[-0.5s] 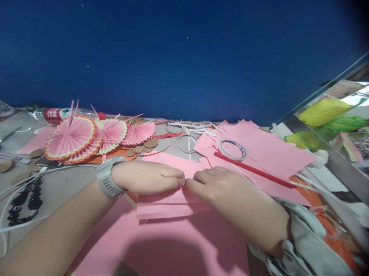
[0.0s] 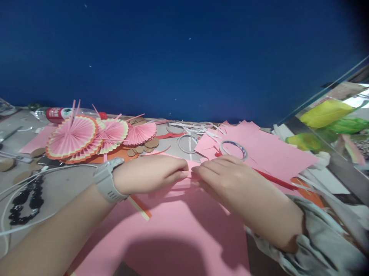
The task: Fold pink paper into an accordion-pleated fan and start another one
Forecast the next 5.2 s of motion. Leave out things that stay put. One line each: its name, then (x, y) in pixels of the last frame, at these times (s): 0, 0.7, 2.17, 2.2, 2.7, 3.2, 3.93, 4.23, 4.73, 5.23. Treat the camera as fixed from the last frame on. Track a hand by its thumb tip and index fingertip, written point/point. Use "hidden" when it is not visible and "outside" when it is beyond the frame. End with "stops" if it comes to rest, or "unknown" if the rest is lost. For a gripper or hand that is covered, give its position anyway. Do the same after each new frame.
pleated pink paper with orange and yellow trim: (189, 181) (210, 167) (214, 173) (214, 173) (229, 172) (217, 162) (215, 166) (212, 174) (213, 178) (206, 185)
left hand: (187, 174)/(179, 180) (197, 165)/(191, 169) (195, 167)/(197, 173) (196, 167)/(197, 173) (190, 171)/(191, 169) (184, 163)/(192, 162) (193, 162)/(196, 164) (205, 171)/(208, 172) (190, 155)/(181, 164) (200, 174)/(180, 182)
right hand: (206, 183)/(203, 183) (232, 165)/(226, 171) (233, 175)/(224, 173) (233, 176)/(225, 174) (284, 178)/(281, 174) (252, 170)/(239, 167) unknown

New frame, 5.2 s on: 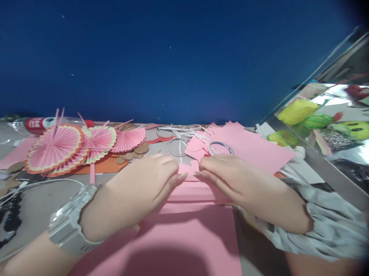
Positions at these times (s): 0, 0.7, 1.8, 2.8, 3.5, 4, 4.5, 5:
pleated pink paper with orange and yellow trim: (190, 189) (183, 179) (183, 183) (186, 184) (186, 185) (185, 189) (191, 186) (191, 184)
left hand: (183, 178)/(166, 187) (184, 189)/(160, 188) (181, 192)/(164, 192) (182, 194)/(163, 194) (173, 191)/(168, 198) (179, 196)/(165, 202) (184, 199)/(170, 190) (183, 191)/(165, 194)
right hand: (196, 174)/(213, 184) (199, 181)/(204, 189) (191, 188)/(199, 189) (196, 191)/(205, 195) (195, 190)/(201, 193) (196, 192)/(201, 198) (205, 190)/(216, 190) (208, 186)/(223, 189)

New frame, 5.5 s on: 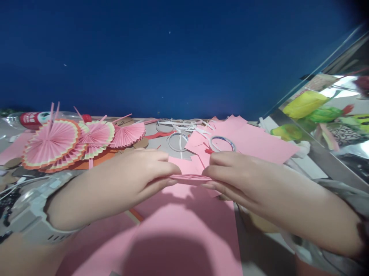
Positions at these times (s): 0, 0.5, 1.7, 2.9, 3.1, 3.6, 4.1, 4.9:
pleated pink paper with orange and yellow trim: (190, 179) (186, 180) (194, 182) (192, 178) (189, 184) (190, 181) (187, 178) (189, 191)
left hand: (172, 177)/(172, 182) (177, 184)/(173, 188) (189, 185)/(181, 184) (160, 170)/(155, 176) (172, 184)/(165, 191) (162, 176)/(157, 188) (171, 177)/(175, 179) (166, 172)/(145, 185)
right hand: (211, 180)/(218, 190) (196, 184)/(202, 188) (215, 174)/(214, 185) (233, 174)/(232, 182) (214, 183)/(215, 198) (213, 176)/(220, 185) (198, 176)/(207, 187) (237, 164)/(252, 184)

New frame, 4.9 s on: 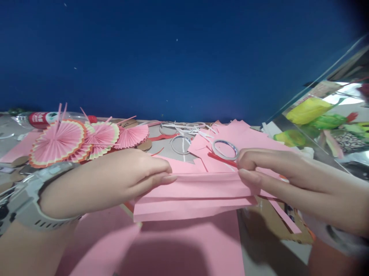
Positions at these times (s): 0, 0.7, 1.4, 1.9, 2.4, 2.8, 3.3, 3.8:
pleated pink paper with orange and yellow trim: (195, 195) (185, 205) (170, 213) (174, 201) (187, 179) (190, 173) (195, 179) (201, 173)
left hand: (173, 176)/(151, 188) (180, 192)/(167, 206) (168, 202)/(159, 210) (175, 185)/(171, 194) (184, 180)/(170, 184) (173, 179)/(171, 182) (183, 201)/(183, 169) (190, 186)/(190, 165)
right hand: (243, 170)/(257, 190) (211, 192)/(204, 199) (189, 200)/(181, 202) (201, 186)/(192, 187) (199, 179)/(200, 178) (210, 175)/(206, 175) (247, 175)/(229, 170) (250, 173)/(238, 167)

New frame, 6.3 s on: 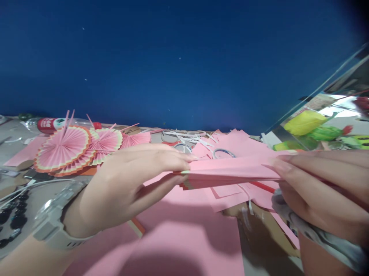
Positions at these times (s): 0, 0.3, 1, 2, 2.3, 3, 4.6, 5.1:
pleated pink paper with orange and yellow trim: (232, 170) (230, 168) (201, 170) (213, 173) (208, 177) (211, 184) (192, 179) (188, 181)
left hand: (176, 177)/(187, 175) (174, 174)/(189, 172) (184, 175)/(180, 171) (188, 177)/(195, 170) (188, 183)/(203, 182) (184, 184)/(201, 189) (169, 176)/(169, 179) (177, 181)/(176, 185)
right hand: (273, 172)/(265, 175) (266, 172)/(262, 164) (226, 171)/(220, 173) (229, 173)/(218, 169) (221, 180)/(215, 178) (222, 181)/(230, 193) (218, 180)/(220, 184) (207, 182)/(209, 185)

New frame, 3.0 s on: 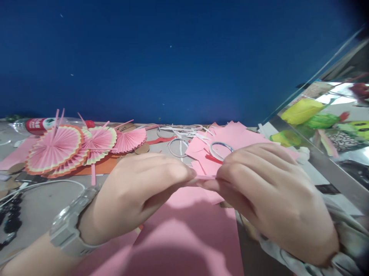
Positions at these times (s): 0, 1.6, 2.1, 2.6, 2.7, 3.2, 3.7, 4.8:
pleated pink paper with orange and yellow trim: (204, 178) (186, 174) (182, 176) (188, 177) (189, 175) (190, 188) (183, 197) (183, 185)
left hand: (177, 179)/(194, 184) (163, 172)/(163, 175) (171, 177)/(171, 181) (172, 175)/(189, 172) (174, 176)/(188, 173) (189, 187)/(192, 194) (185, 183)/(168, 197) (184, 176)/(169, 191)
right hand: (216, 174)/(225, 187) (212, 174)/(215, 178) (202, 176)/(204, 180) (200, 181)/(197, 178) (204, 180)/(202, 177) (206, 186)/(204, 193) (213, 165)/(224, 179) (201, 167)/(215, 175)

